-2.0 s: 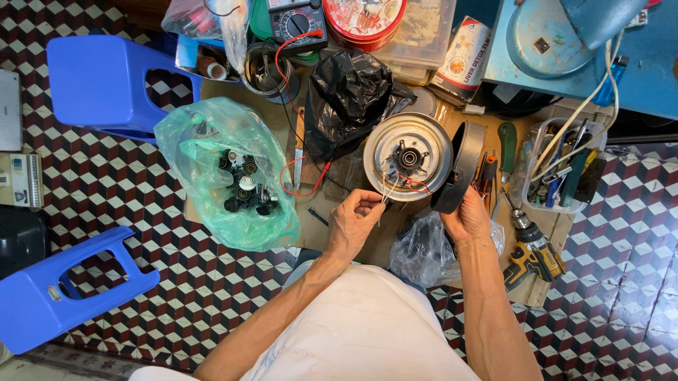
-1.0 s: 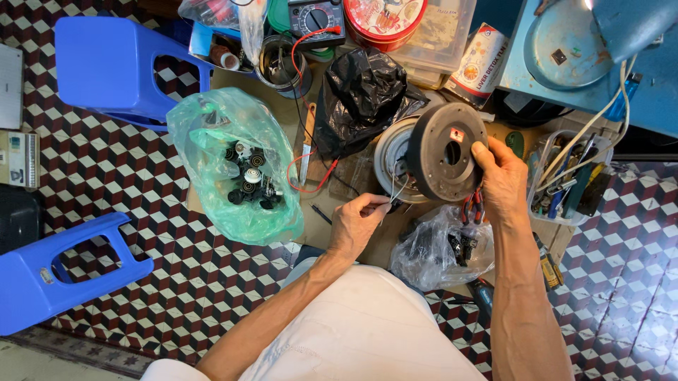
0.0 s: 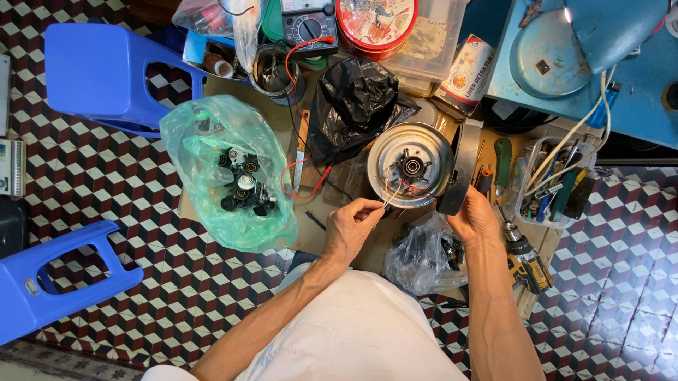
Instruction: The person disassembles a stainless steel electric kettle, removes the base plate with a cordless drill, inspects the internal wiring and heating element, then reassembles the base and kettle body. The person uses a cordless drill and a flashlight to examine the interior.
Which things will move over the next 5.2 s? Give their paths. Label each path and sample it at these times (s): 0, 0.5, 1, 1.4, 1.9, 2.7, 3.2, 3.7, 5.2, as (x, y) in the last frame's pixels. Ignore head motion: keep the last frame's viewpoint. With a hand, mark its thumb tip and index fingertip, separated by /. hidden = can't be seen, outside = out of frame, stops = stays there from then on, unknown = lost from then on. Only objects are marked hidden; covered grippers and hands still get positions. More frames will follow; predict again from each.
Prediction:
round black kettle base plate: (460, 167) (461, 167) (461, 166) (454, 180) (444, 192) (442, 190) (444, 191) (446, 190) (459, 175)
left hand: (381, 211)/(380, 207) (381, 211)/(380, 206) (381, 211)/(380, 206) (380, 214)/(376, 208) (414, 189)/(418, 163) (428, 226)/(433, 196) (426, 225)/(429, 190) (426, 222)/(428, 187) (371, 172)/(369, 150)
right hand: (456, 174)/(452, 170) (457, 175)/(452, 171) (456, 176)/(452, 171) (453, 182)/(447, 176) (454, 192)/(444, 185) (452, 194)/(443, 187) (452, 193)/(443, 188) (452, 192)/(444, 186) (473, 179)/(464, 171)

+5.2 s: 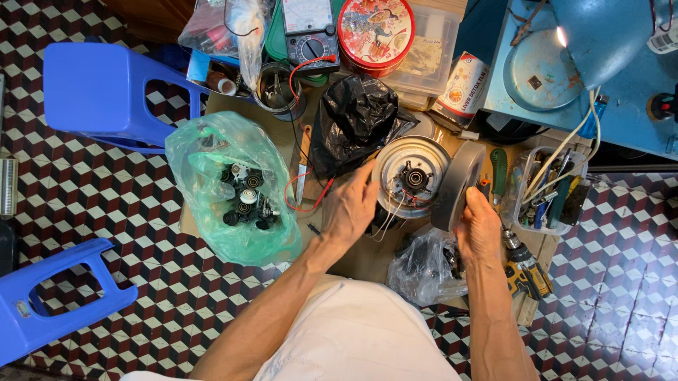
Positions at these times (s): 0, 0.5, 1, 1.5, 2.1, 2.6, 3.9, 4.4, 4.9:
round black kettle base plate: (458, 186) (417, 181) (420, 179) (421, 172) (420, 165) (421, 163) (417, 168) (417, 173) (417, 181)
left hand: (374, 184)/(372, 163) (364, 178)/(368, 167) (385, 227)/(382, 220) (395, 224)/(385, 216) (389, 219)/(385, 215) (389, 219)/(385, 214) (387, 162)/(375, 138) (387, 169)/(379, 146) (410, 162)/(399, 137)
right hand: (472, 189)/(463, 182) (455, 152)/(457, 147) (441, 174)/(463, 158) (449, 163)/(462, 154) (445, 160)/(458, 152) (443, 158)/(457, 148) (442, 155)/(451, 145) (442, 164)/(451, 154) (441, 171)/(455, 160)

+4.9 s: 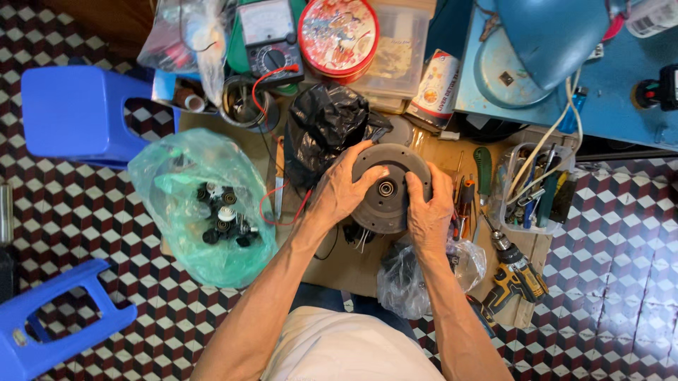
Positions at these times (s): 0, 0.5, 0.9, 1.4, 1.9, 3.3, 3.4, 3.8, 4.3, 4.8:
left hand: (377, 170)/(365, 144) (384, 161)/(372, 146) (384, 166)/(374, 149) (386, 167)/(377, 151) (389, 163)/(380, 146) (371, 146)/(379, 144) (371, 145)/(379, 143) (372, 144)/(380, 143) (371, 149)/(374, 149) (381, 155)/(378, 147)
right hand: (410, 177)/(426, 165) (411, 174)/(422, 168) (435, 176)/(421, 168) (427, 175)/(422, 173) (427, 174)/(422, 173) (410, 175)/(424, 173) (410, 175)/(423, 173) (412, 175)/(423, 174) (423, 176)/(421, 173) (425, 187)/(425, 183)

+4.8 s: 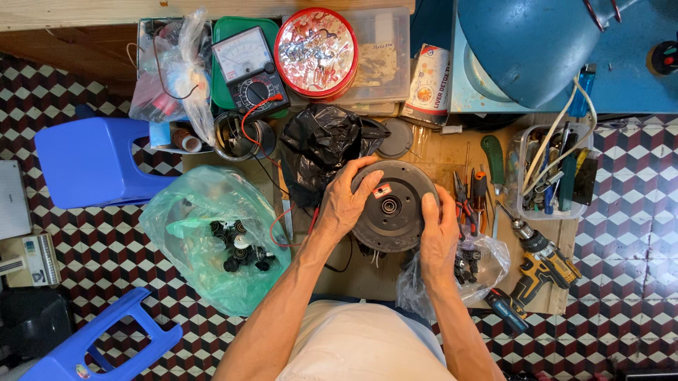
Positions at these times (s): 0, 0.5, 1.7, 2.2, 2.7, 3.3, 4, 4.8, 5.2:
black flashlight with gold rim: (666, 57) (666, 57) (666, 57) outside (482, 229) (451, 214) (458, 202) (474, 216) (448, 227)
left hand: (378, 173)/(374, 161) (379, 177)/(379, 162) (367, 208)/(343, 183) (380, 215)/(339, 180) (369, 205)/(348, 178) (368, 196)/(353, 172) (362, 183)/(347, 156) (401, 253)/(342, 176) (404, 253)/(345, 176)
right hand: (429, 197)/(430, 189) (406, 224)/(409, 215) (497, 202)/(496, 216) (676, 37)/outside (515, 228)/(499, 212) (461, 224)/(451, 222) (455, 211)/(444, 207) (491, 229)/(473, 217) (429, 247)/(466, 224)

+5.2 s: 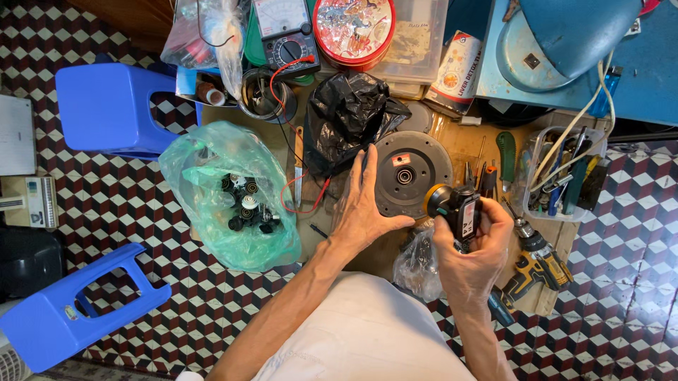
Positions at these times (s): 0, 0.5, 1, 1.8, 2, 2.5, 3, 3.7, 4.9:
black flashlight with gold rim: (456, 210) (429, 221) (454, 187) (481, 179) (491, 183) (500, 195) (499, 199) (497, 201) (493, 200)
right hand: (439, 218)/(478, 199) (411, 236)/(450, 207) (438, 200)/(491, 172) (517, 179)/(504, 170) (527, 184)/(512, 178) (540, 199)/(509, 183) (539, 204)/(513, 188) (533, 204)/(508, 193) (519, 205)/(516, 186)

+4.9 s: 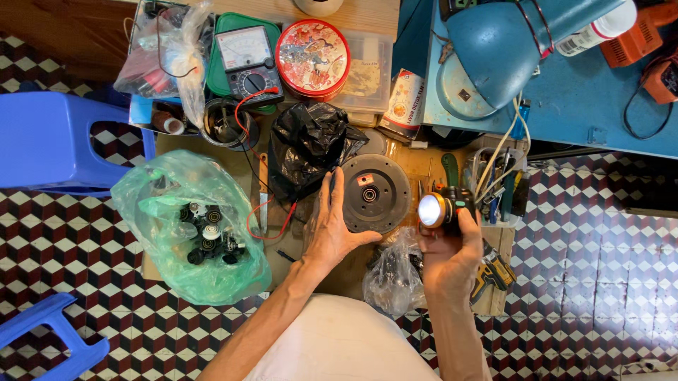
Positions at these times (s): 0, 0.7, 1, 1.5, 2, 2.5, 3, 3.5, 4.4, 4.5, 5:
black flashlight with gold rim: (445, 208) (411, 202) (409, 195) (402, 190) (396, 197) (433, 193) (426, 200) (414, 197) (404, 197) (405, 196) (425, 200)
left hand: (378, 239)/(335, 168) (374, 230)/(332, 166) (368, 193)/(344, 145) (366, 191)/(350, 150) stops
right hand: (465, 212)/(461, 196) (393, 215)/(435, 180) (391, 210)/(431, 173) (385, 205)/(424, 168) (379, 210)/(414, 174) (411, 202)/(454, 175) (406, 210)/(450, 179) (395, 212)/(438, 175) (384, 209)/(423, 171) (384, 207)/(425, 171) (403, 207)/(447, 177)

